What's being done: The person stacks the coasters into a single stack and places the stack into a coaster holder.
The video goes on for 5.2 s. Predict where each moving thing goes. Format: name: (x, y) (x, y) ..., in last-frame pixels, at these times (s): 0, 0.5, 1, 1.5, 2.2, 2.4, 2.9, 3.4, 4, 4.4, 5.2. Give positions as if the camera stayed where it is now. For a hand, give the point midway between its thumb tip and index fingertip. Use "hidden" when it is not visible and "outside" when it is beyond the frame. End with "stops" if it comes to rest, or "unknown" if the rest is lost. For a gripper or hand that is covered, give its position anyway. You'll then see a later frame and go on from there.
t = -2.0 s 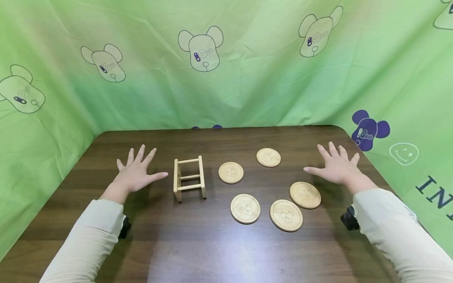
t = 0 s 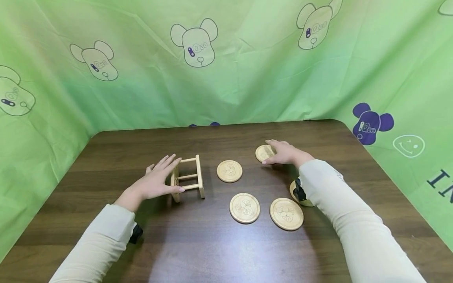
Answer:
round wooden coaster: (268, 154) (267, 154) (266, 154) (267, 159) (266, 171) (266, 174) (265, 180) stops
right hand: (277, 151) (274, 154) (275, 154) (276, 159) (275, 171) (275, 174) (273, 180) (272, 180) (288, 178) (300, 180) (313, 194)

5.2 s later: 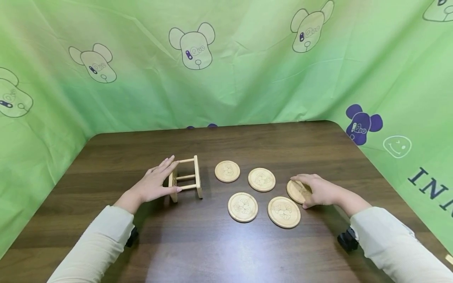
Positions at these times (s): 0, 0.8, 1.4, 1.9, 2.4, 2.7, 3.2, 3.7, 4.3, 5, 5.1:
round wooden coaster: (302, 192) (300, 187) (282, 178) (272, 177) (265, 177) (263, 178) stops
right hand: (309, 192) (308, 187) (289, 177) (280, 177) (274, 177) (272, 178) (270, 178) (266, 172) (250, 170) (237, 170) (236, 171)

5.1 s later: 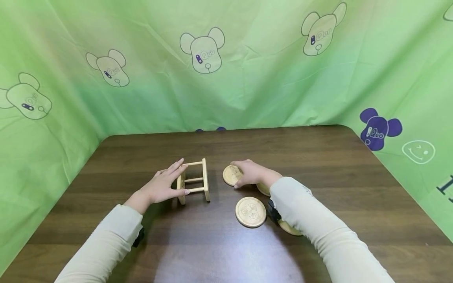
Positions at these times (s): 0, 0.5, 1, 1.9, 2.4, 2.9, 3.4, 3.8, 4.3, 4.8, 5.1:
round wooden coaster: (235, 175) (235, 176) (236, 176) (254, 174) (267, 175) (272, 179) stops
right hand: (245, 175) (243, 176) (243, 177) (263, 174) (276, 176) (281, 180) (280, 181) (281, 181) (291, 184) (297, 196) (301, 205)

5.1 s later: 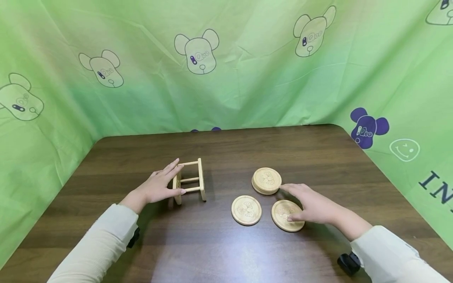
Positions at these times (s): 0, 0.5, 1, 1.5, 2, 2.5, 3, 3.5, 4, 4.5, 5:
round wooden coaster: (288, 215) (288, 215) (288, 216) (288, 216) (287, 212) (286, 203) (278, 187) (273, 179) (269, 177) stops
right hand: (295, 202) (297, 213) (296, 217) (296, 217) (294, 212) (293, 202) (286, 188) (281, 179) (277, 177) stops

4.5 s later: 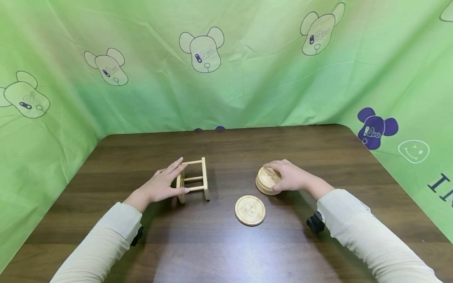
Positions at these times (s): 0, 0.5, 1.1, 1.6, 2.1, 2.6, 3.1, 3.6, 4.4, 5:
round wooden coaster: (250, 210) (250, 210) (250, 210) (250, 210) (250, 210) (250, 210) (250, 210) (250, 212) (251, 209) (257, 199)
right hand: (280, 177) (279, 176) (276, 181) (273, 191) (267, 198) (261, 203) (258, 210) (258, 213) (260, 211) (266, 201)

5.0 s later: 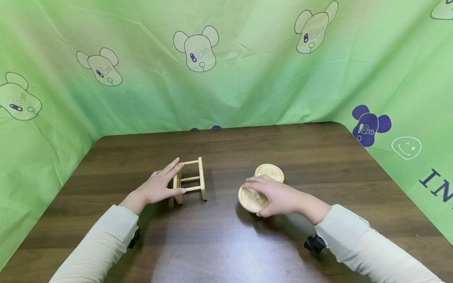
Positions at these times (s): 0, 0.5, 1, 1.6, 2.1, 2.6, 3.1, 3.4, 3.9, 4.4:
round wooden coaster: (254, 197) (267, 181) (272, 174) stops
left hand: (197, 176) (197, 176) (197, 176) (197, 175) (197, 176) (198, 173) (221, 168) (246, 173) (269, 174) (278, 171)
right hand: (263, 199) (274, 184) (281, 174) (278, 173) (278, 171) (284, 169) (284, 171) stops

